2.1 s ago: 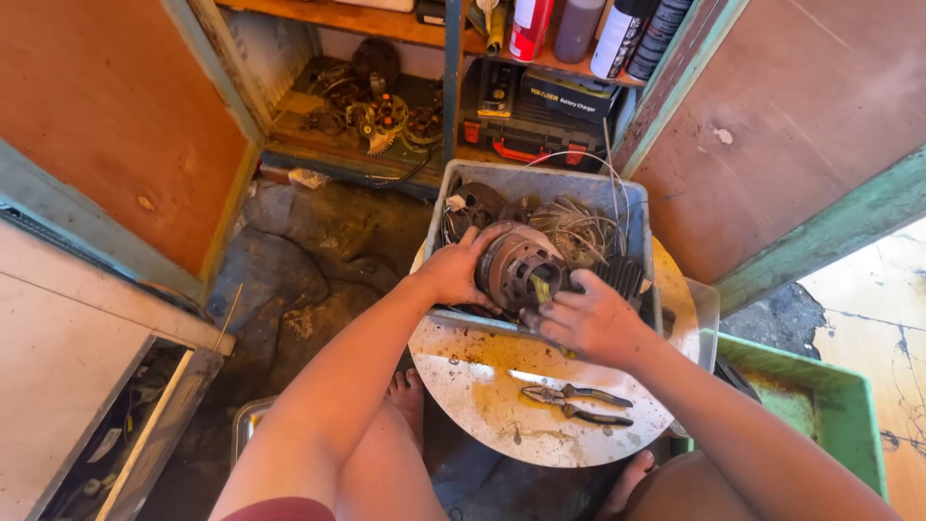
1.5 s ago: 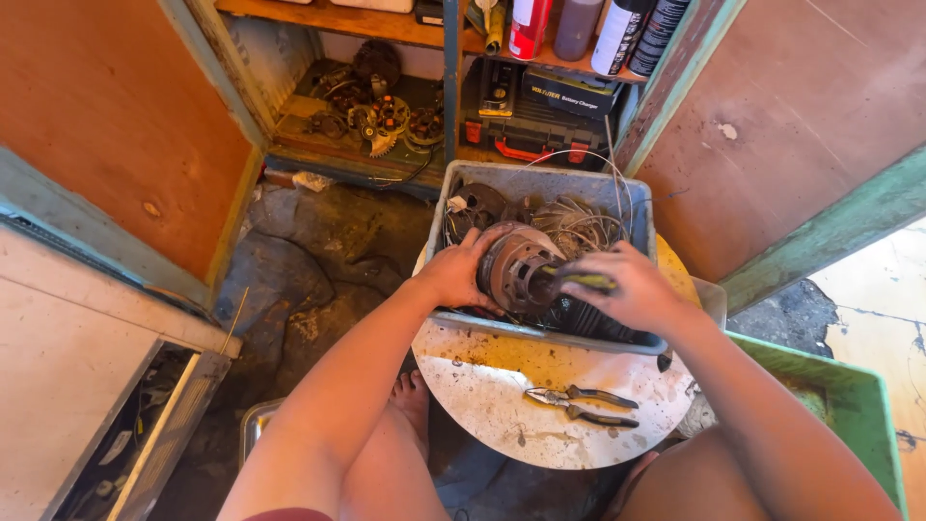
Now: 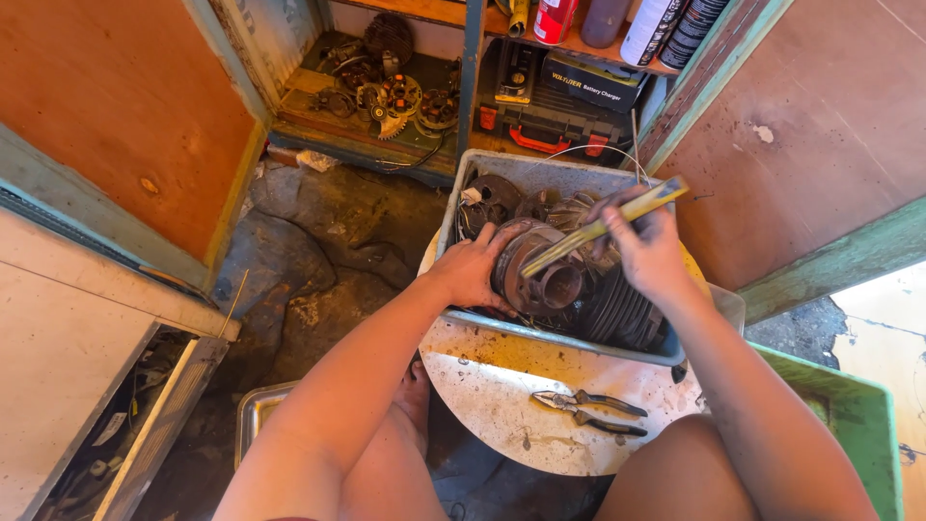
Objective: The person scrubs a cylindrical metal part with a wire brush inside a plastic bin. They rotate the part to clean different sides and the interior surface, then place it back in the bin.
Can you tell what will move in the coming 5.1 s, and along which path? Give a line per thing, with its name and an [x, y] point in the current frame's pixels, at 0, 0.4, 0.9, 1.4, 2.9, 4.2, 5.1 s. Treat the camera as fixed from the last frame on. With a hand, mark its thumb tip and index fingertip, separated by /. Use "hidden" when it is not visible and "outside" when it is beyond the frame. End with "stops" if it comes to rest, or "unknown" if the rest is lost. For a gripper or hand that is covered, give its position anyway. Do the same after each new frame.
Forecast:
yellow wire brush with black grip: [605, 226] [589, 233] [638, 221] [591, 234] [546, 257] [588, 224] [579, 236]
right hand: [606, 211]/[607, 215] [584, 224]/[588, 221] [654, 190]/[652, 198] [596, 212]/[597, 216] [523, 262]/[532, 249] [592, 207]/[598, 200] [570, 235]/[584, 215]

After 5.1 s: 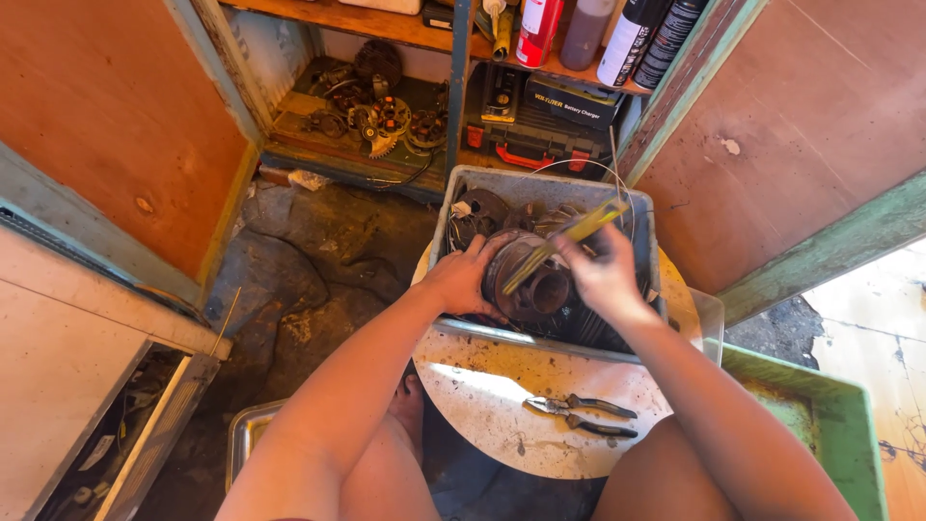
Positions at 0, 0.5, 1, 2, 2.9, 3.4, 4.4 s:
yellow wire brush with black grip: [564, 243] [658, 211] [617, 237] [609, 246] [593, 244] [600, 250] [613, 293]
left hand: [508, 326]/[510, 234] [509, 331]/[513, 229] [531, 220]/[516, 197] [517, 221]/[516, 211] [505, 194]/[497, 206] stops
right hand: [555, 242]/[568, 223] [664, 194]/[675, 198] [618, 225]/[622, 225] [634, 263]/[627, 237] [605, 263]/[596, 240] [615, 263]/[603, 244] [628, 322]/[621, 317]

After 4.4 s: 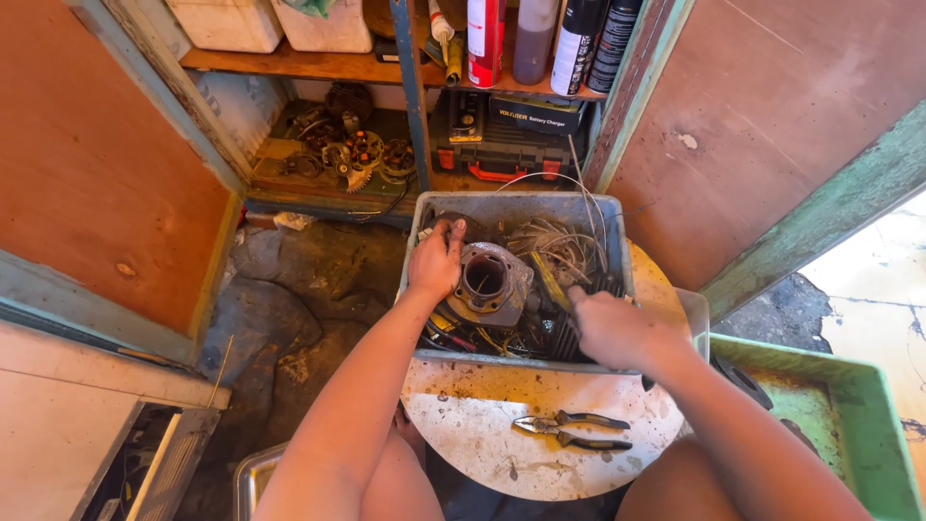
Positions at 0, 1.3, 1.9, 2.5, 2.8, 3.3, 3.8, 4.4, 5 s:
yellow wire brush with black grip: [569, 308] [523, 299] [526, 318] [518, 347] [513, 369] [537, 304] [566, 319] [566, 306] [547, 319]
right hand: [585, 337]/[581, 331] [518, 352]/[520, 325] [518, 346]/[509, 328] [501, 393]/[503, 372] [499, 404]/[499, 377] [517, 341]/[525, 306] [551, 298]/[553, 322] [552, 298]/[550, 294] [527, 361]/[539, 308]

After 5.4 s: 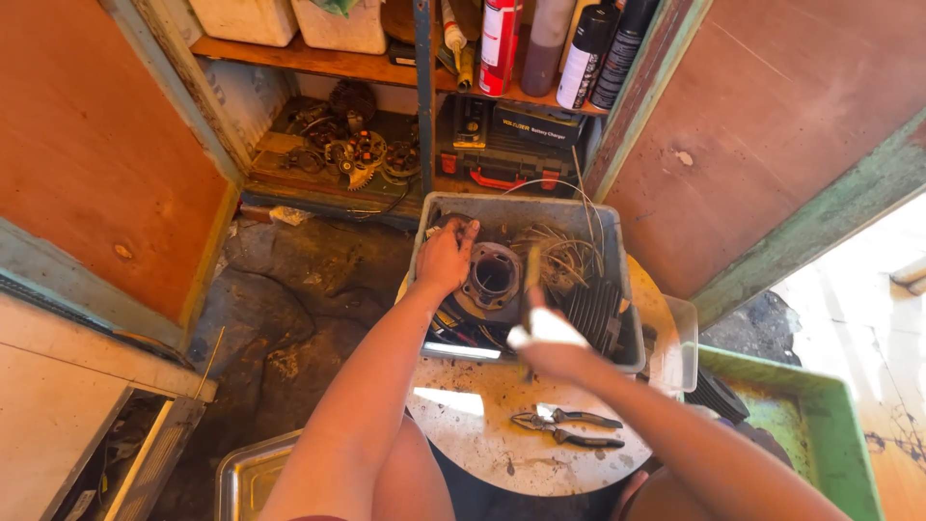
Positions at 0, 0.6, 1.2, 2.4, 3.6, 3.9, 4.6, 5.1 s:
yellow wire brush with black grip: [534, 307] [533, 347] [532, 319] [553, 281] [652, 279] [705, 361] [684, 335] [684, 300]
right hand: [499, 341]/[519, 302] [518, 396]/[532, 369] [538, 339]/[535, 321] [554, 287]/[559, 277] [648, 285]/[660, 281] [719, 374]/[712, 358] [690, 354]/[684, 353] [687, 305]/[679, 293]

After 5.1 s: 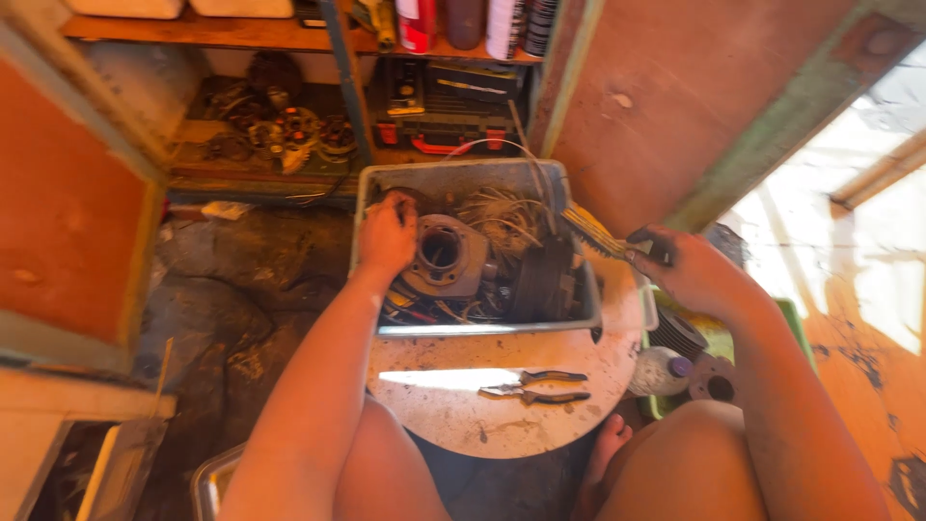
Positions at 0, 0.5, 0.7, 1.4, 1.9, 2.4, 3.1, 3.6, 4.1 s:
yellow wire brush with black grip: [631, 250] [524, 243] [506, 255] [500, 273] [497, 258] [507, 249] [496, 259] [483, 271] [529, 240]
right hand: [634, 255]/[627, 243] [543, 249]/[525, 230] [514, 262]/[499, 249] [504, 277]/[498, 269] [503, 268]/[490, 250] [507, 254]/[496, 235] [495, 264]/[484, 247] [483, 276]/[476, 260] [527, 245]/[536, 214]

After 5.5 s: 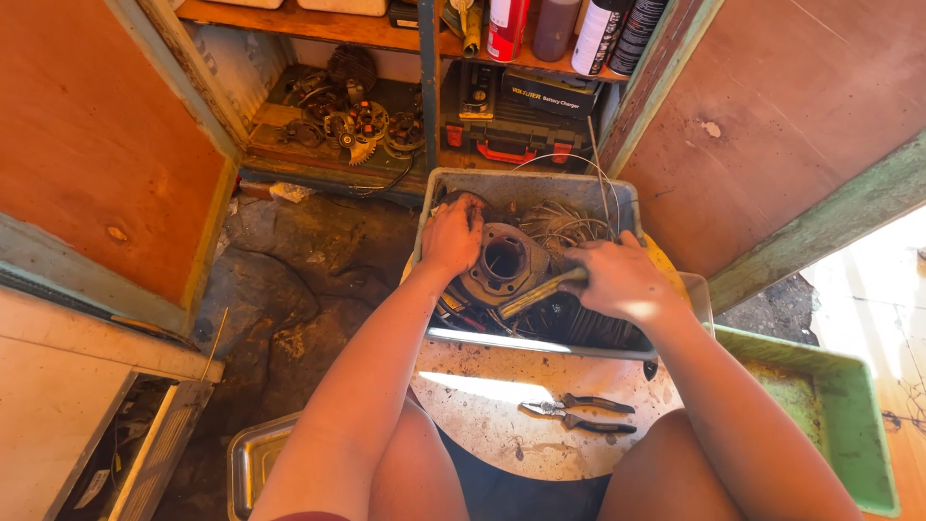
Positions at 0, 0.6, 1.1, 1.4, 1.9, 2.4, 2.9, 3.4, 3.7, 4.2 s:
rusty finned engine cylinder: [505, 266] [512, 281] [510, 288] [508, 287] [515, 289] [532, 297] [523, 284] stops
yellow wire brush with black grip: [567, 279] [624, 279] [643, 302] [611, 281] [607, 249] [584, 273] [548, 231] [569, 270] [588, 258] [582, 263]
left hand: [480, 212]/[478, 209] [497, 238]/[489, 222] [478, 278]/[462, 251] [483, 282]/[458, 242] [512, 276]/[472, 259] [528, 317]/[498, 256] [518, 327]/[502, 253] [512, 329]/[533, 247] stops
right hand: [565, 286]/[563, 262] [621, 291]/[632, 257] [654, 329]/[653, 294] [619, 309]/[622, 267] [616, 274]/[625, 240] [592, 277]/[599, 264] [543, 232]/[558, 202] [559, 274]/[581, 258] [571, 259]/[595, 252] [577, 265]/[594, 257]

